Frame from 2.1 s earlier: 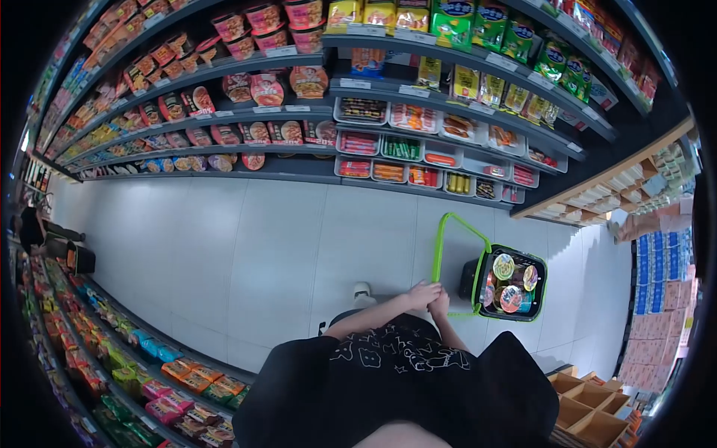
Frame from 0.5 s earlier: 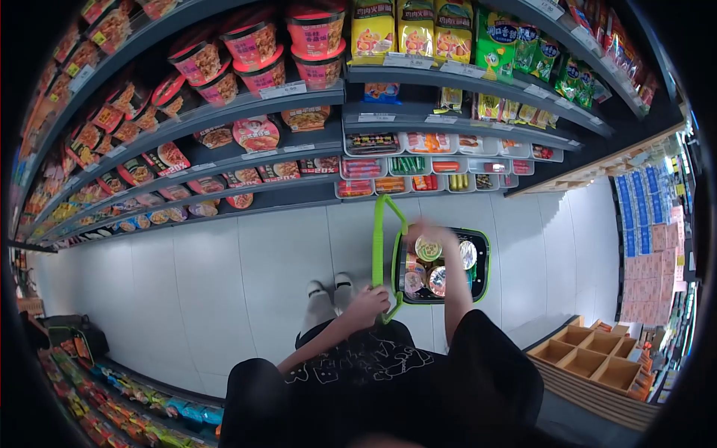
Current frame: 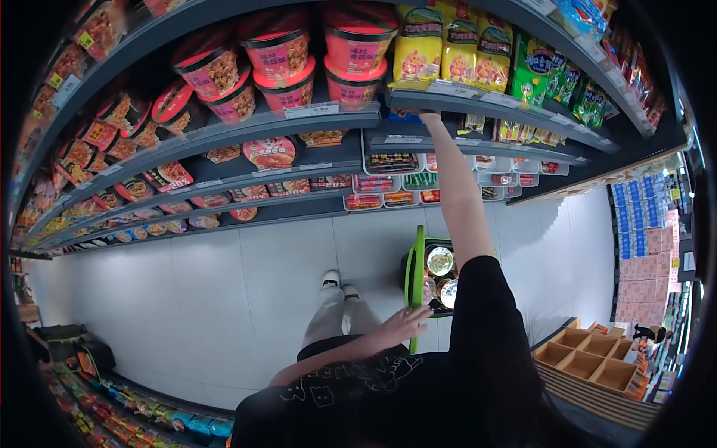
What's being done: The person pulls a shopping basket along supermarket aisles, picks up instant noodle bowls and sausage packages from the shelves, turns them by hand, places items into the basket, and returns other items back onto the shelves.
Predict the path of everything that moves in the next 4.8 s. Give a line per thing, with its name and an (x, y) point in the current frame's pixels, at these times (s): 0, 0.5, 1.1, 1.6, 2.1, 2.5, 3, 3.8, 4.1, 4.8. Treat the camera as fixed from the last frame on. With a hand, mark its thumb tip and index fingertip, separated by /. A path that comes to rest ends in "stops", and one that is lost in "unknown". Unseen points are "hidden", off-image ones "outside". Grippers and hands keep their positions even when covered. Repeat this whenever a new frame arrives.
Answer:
black shopping basket with green handle: (437, 278) (439, 277) (461, 279) stops
blue pack of fish sausages: (406, 114) (402, 121) (406, 217) (387, 267) (384, 265) (384, 270) (378, 268) (405, 253) (402, 255) (408, 259)
left hand: (413, 330)/(420, 323) (406, 327)/(411, 313) (342, 243)/(352, 236) (364, 266)/(372, 263) (362, 265)/(373, 258) (366, 269)/(375, 262) (362, 273)/(369, 262) (388, 289)/(387, 262) (384, 296)/(381, 264) (386, 304)/(384, 269)
right hand: (412, 94)/(423, 89) (422, 97)/(429, 95) (413, 220)/(413, 211) (402, 280)/(403, 265) (405, 289)/(402, 264) (403, 288)/(398, 268) (400, 290)/(398, 264) (417, 297)/(404, 262) (417, 298)/(413, 256) (419, 307)/(420, 254)

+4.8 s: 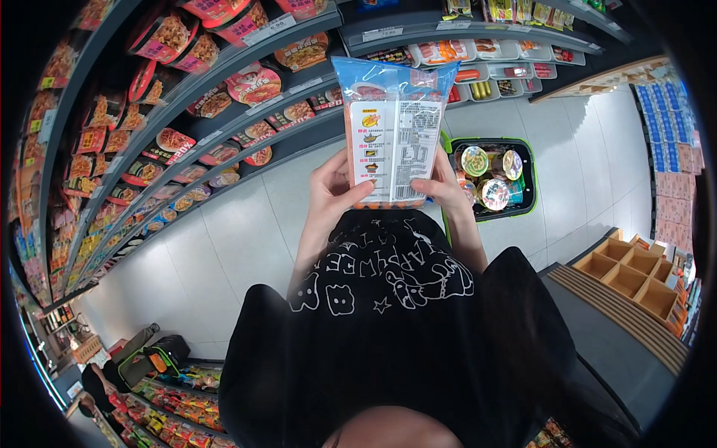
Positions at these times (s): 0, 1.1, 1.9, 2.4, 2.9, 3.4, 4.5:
blue pack of fish sausages: (393, 133) (345, 153) (355, 153) (451, 174) (548, 203) (557, 170) (547, 158)
left hand: (373, 185)/(366, 149) (297, 168)/(367, 132) (308, 152)/(358, 134) (410, 164)/(422, 159) (451, 173)/(459, 139) (417, 153)/(408, 129) (422, 169)/(421, 176)
right hand: (414, 184)/(408, 128) (376, 200)/(368, 175) (401, 170)/(402, 141) (441, 211)/(442, 193) (522, 220)/(524, 220) (552, 186)/(558, 186) (469, 197)/(467, 186)

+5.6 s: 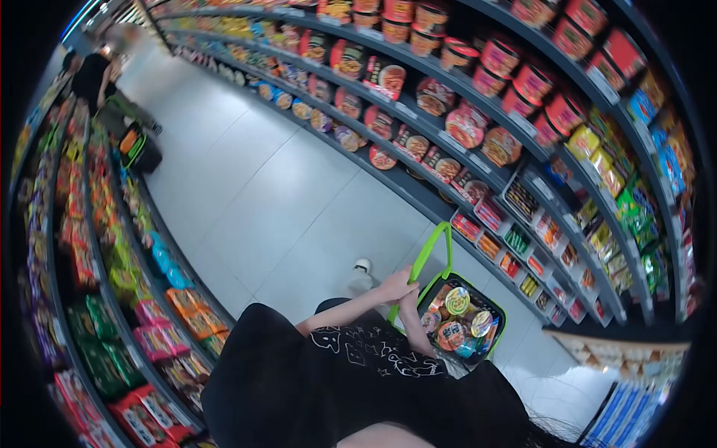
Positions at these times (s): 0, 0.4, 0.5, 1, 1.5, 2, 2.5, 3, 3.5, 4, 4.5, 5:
black shopping basket with green handle: (462, 323) (454, 313) (450, 309) (426, 288) (402, 266) (379, 232) (353, 214) (327, 179) (301, 150) (287, 127) (267, 117) (243, 105)
left hand: (417, 283)/(411, 269) (383, 269)/(382, 257) (368, 263)/(370, 251) (301, 228)/(312, 221) (276, 187)/(281, 178) (257, 139)/(262, 139) (238, 116)/(242, 117) (220, 95)/(226, 100) (204, 84)/(209, 86) (194, 74)/(199, 78) (183, 77)/(187, 81) (169, 73)/(172, 76)
right hand: (402, 280)/(400, 281) (377, 261)/(375, 263) (363, 252)/(361, 255) (324, 213)/(325, 213) (279, 165)/(278, 164) (260, 125)/(261, 127) (246, 105)/(247, 108) (230, 93)/(231, 95) (211, 78)/(212, 80) (205, 76)/(206, 77) (193, 74)/(193, 76) (176, 71)/(177, 73)

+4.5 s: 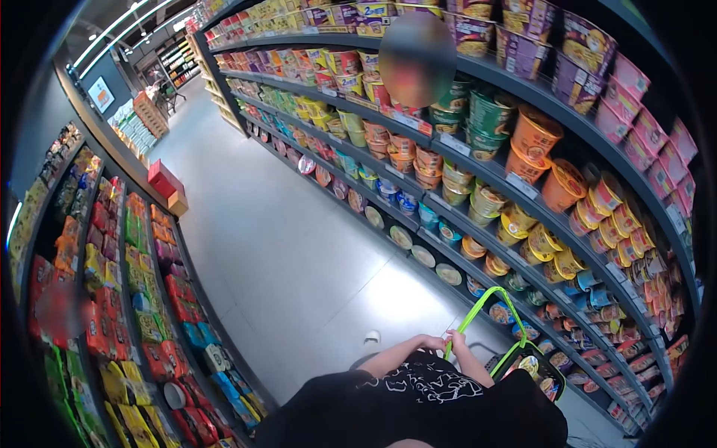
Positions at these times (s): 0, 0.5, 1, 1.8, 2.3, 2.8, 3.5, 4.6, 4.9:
black shopping basket with green handle: (529, 375) (479, 356) (453, 337) (463, 337) (478, 349) (499, 359) (506, 370) stops
left hand: (446, 353)/(446, 352) (385, 320)/(387, 319) (362, 303)/(358, 303) (367, 308)/(363, 321) (375, 310)/(371, 323) (417, 321)/(418, 315) (430, 336)/(431, 330) (427, 335)/(421, 333) (427, 334)/(422, 333)
right hand: (446, 330)/(447, 333) (387, 301)/(387, 303) (357, 287)/(355, 285) (360, 293)/(356, 291) (369, 295)/(366, 293) (417, 294)/(414, 290) (437, 312)/(437, 306) stops

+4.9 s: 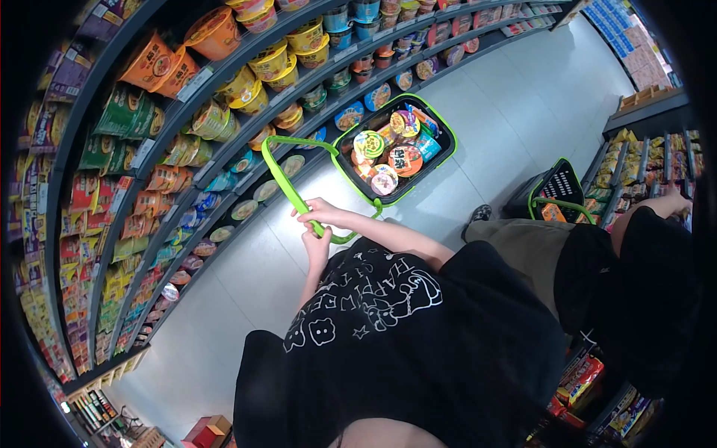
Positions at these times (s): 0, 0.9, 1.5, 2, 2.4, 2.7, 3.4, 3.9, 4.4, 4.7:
black shopping basket with green handle: (394, 149) (349, 173) (345, 181) (366, 162) (389, 139) (401, 129) (412, 121) (428, 112) (444, 106) (466, 90)
left hand: (328, 227)/(325, 232) (291, 252)/(287, 244) (269, 284)/(271, 283) (283, 257)/(283, 256) (307, 225)/(305, 224) (324, 218)/(321, 217) (320, 215)/(317, 213) (345, 182)/(337, 182) (370, 166)/(365, 162) (397, 162)/(400, 163)
right hand: (300, 221)/(294, 217) (264, 249)/(259, 247) (251, 288)/(260, 295) (266, 261)/(274, 268) (285, 226)/(293, 236) (307, 219)/(312, 231) (304, 215)/(307, 219) (332, 171)/(329, 172) (355, 151)/(356, 150) (383, 135)/(382, 138)

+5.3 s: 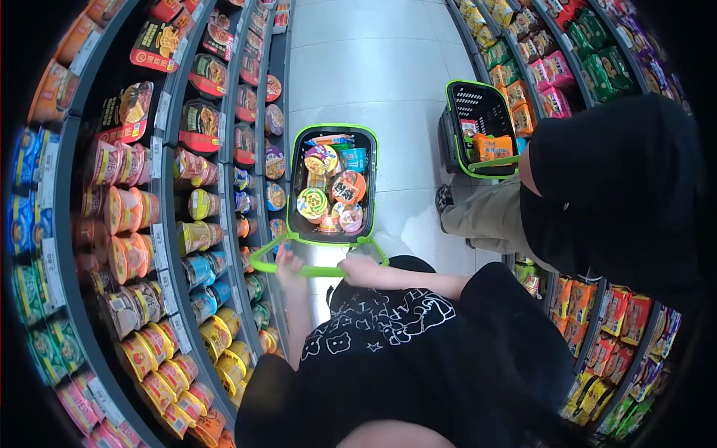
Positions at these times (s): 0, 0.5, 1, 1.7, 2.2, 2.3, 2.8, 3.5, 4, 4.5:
black shopping basket with green handle: (333, 185) (333, 161) (332, 91) (332, 22) outside outside outside outside outside outside
blue pack of fish sausages: (330, 141) (330, 141) (330, 141) (330, 141) (330, 141) (330, 141) (330, 141) (330, 141) outside outside
left hand: (281, 251)/(282, 243) (282, 193)/(280, 186) (292, 150)/(296, 145) (305, 83)/(308, 85) outside outside outside outside outside outside
right hand: (349, 276)/(344, 271) (349, 214)/(349, 210) (354, 158)/(346, 156) (343, 88)/(346, 89) outside outside outside outside outside outside

